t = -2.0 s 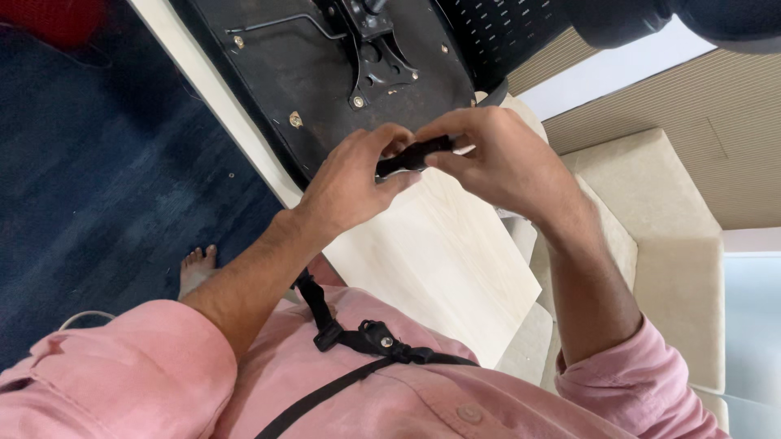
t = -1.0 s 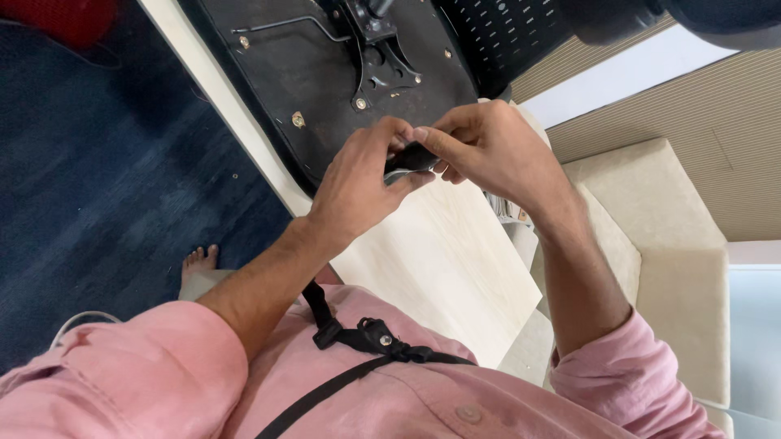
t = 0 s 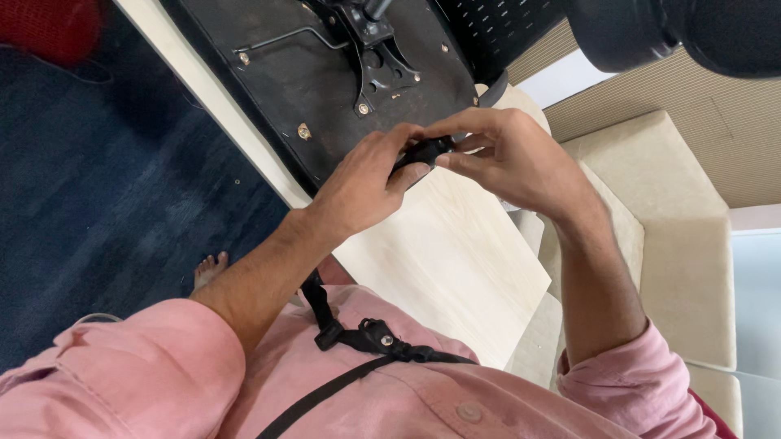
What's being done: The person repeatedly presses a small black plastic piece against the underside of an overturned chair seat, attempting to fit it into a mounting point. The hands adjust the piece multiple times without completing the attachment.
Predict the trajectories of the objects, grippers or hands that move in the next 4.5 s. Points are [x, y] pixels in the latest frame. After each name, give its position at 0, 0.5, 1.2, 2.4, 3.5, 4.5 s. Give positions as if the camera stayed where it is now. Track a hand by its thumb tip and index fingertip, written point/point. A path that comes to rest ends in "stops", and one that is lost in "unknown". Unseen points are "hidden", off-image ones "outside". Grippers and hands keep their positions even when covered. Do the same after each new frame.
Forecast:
black-handled screwdriver: [416, 152] [418, 164] [418, 156] [417, 152] [410, 167] [402, 177]
left hand: [430, 170]/[423, 134] [444, 186]/[424, 133] [438, 174]/[434, 130] [432, 169]/[423, 142] [353, 195]/[353, 194] [354, 196]/[351, 199]
right hand: [423, 156]/[419, 126] [441, 155]/[441, 139] [425, 154]/[427, 124] [437, 165]/[437, 119] [439, 166]/[441, 142] [396, 194]/[398, 171]

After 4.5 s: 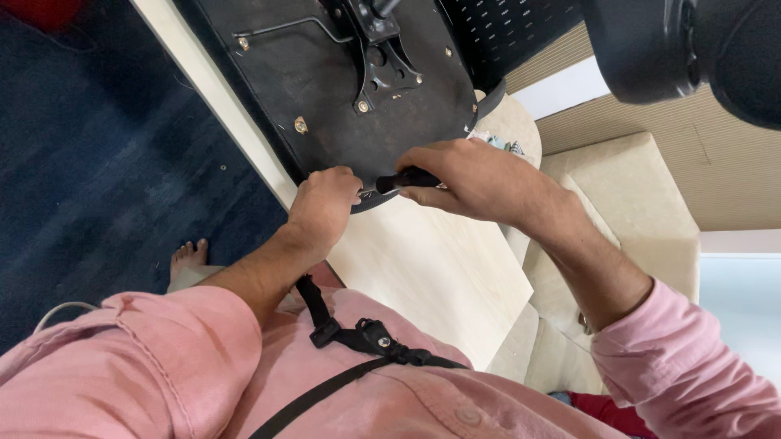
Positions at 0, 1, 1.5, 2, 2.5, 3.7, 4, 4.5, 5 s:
black-handled screwdriver: [404, 179] [405, 181] [394, 176] [394, 172] [392, 173] [395, 175] [391, 165] [400, 153] [403, 147]
left hand: [354, 196]/[351, 199] [360, 195]/[351, 197] [357, 193]/[349, 197] [358, 192]/[349, 197] [358, 191]/[350, 195] [358, 189]/[357, 190] [359, 183]/[354, 187] [359, 195]/[360, 183] [360, 201]/[359, 181]
right hand: [400, 196]/[403, 174] [416, 197]/[414, 162] [400, 162]/[420, 184] [404, 149]/[437, 190] [397, 157]/[423, 179] [404, 186]/[412, 172] [393, 156]/[419, 163] [401, 124]/[429, 152] [403, 122]/[422, 129]

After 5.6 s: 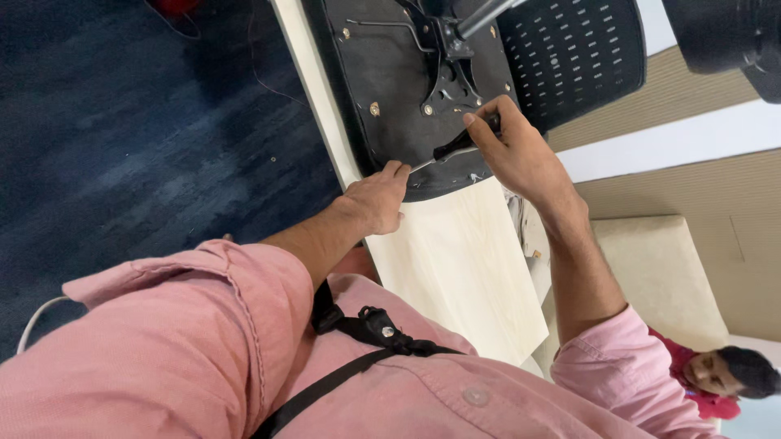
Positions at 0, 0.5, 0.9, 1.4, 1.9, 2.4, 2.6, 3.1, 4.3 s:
black-handled screwdriver: [454, 145] [446, 140] [448, 133] [443, 124] [440, 127] [446, 138] [446, 140] [450, 146] [459, 154]
left hand: [399, 219]/[402, 167] [405, 206]/[399, 155] [449, 172]/[440, 132] [417, 180]/[410, 146] [395, 190]/[406, 160] [402, 202]/[409, 177] [402, 200]/[409, 177] [446, 182]/[438, 145] [456, 173]/[449, 154]
right hand: [471, 120]/[480, 133] [466, 105]/[472, 125] [456, 103]/[467, 113] [462, 99]/[464, 102] [457, 98]/[456, 104] [465, 105]/[461, 111] [463, 108]/[461, 115] [455, 131]/[459, 118] [480, 138]/[492, 120]

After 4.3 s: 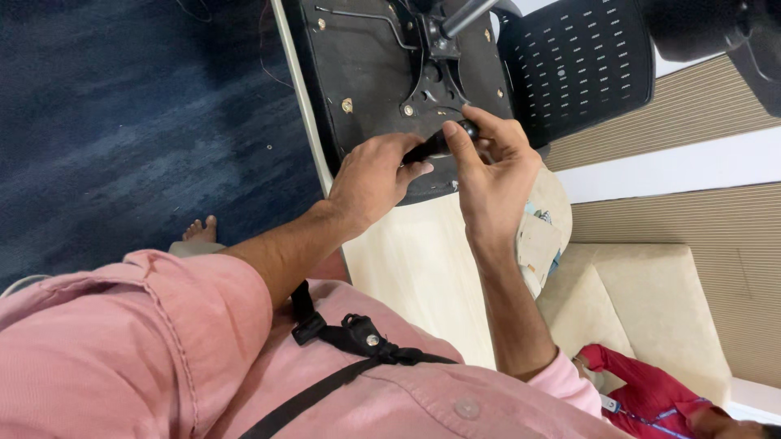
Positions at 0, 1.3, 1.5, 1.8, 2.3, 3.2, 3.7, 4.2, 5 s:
black-handled screwdriver: [430, 146] [440, 155] [434, 149] [434, 143] [431, 144] [443, 135] [436, 143] [447, 145] [454, 150]
left hand: [428, 168]/[423, 147] [440, 173]/[438, 151] [436, 178]/[420, 149] [431, 161]/[427, 139] [437, 162]/[422, 137] [451, 153]/[439, 125] [436, 167]/[429, 144] [436, 165]/[441, 157] [444, 166]/[451, 150]
right hand: [450, 129]/[464, 111] [459, 143]/[470, 101] [454, 138]/[462, 112] [465, 139]/[463, 105] [453, 125]/[475, 126] [467, 114]/[480, 116] [467, 142]/[468, 115] [458, 125]/[465, 109] [454, 135]/[462, 128]

